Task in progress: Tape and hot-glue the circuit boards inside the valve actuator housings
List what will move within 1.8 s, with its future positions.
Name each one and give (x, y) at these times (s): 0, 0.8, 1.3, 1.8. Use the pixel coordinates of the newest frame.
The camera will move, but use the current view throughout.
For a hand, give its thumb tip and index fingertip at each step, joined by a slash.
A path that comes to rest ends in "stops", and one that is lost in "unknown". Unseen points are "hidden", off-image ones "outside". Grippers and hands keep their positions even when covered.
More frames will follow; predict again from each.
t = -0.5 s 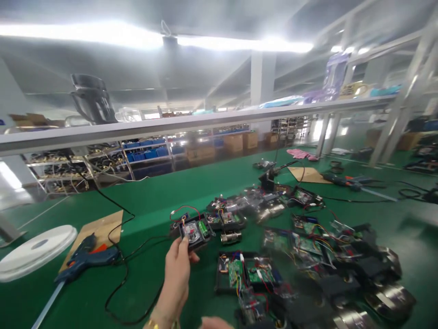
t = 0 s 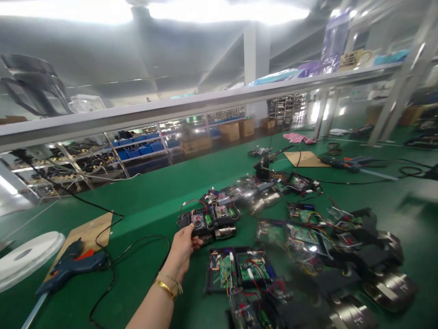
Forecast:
black actuator housing with circuit board: (242, 304) (242, 321) outside outside
left hand: (193, 221)/(196, 228) (186, 243)/(184, 237) outside outside

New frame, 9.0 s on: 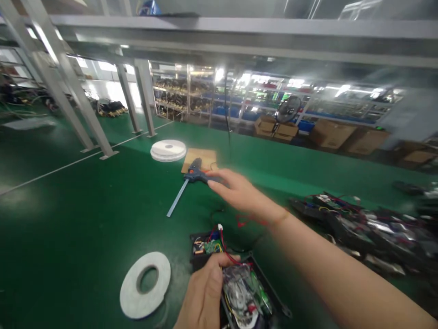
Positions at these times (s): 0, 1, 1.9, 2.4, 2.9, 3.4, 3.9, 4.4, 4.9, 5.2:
black actuator housing with circuit board: hidden (240, 301) (241, 305) (243, 307) (244, 310) (247, 312) (245, 311) (245, 314) (241, 306) (241, 305)
right hand: (208, 185)/(204, 179) (250, 320)/(242, 288) outside/(245, 296) outside/(250, 305) outside/(250, 312) outside/(252, 303) outside/(251, 300) (250, 313)/(253, 311) outside/(248, 328) outside

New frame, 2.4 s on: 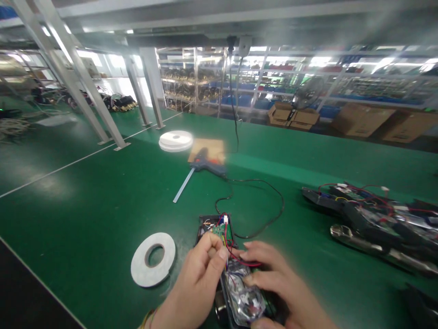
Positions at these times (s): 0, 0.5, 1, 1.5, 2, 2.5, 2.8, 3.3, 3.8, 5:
black actuator housing with circuit board: (241, 287) (241, 289) (244, 292) (243, 290) (242, 293) (239, 286) (239, 285) (252, 299) (255, 308) (265, 318)
left hand: (225, 245)/(225, 262) (229, 252)/(227, 266) (228, 258)/(231, 265) (242, 264)/(232, 254) (234, 252)/(232, 248) (213, 240)/(226, 241) (222, 245)/(228, 243) (248, 275)/(234, 249) (264, 288)/(231, 249) (262, 260)/(247, 250)
right hand: (253, 328)/(247, 285) outside/(247, 291) outside/(250, 284) outside/(250, 282) (246, 291)/(251, 292) (243, 318)/(245, 306) (246, 321)/(245, 309) outside/(256, 286) (258, 315)/(251, 288) (267, 295)/(258, 290)

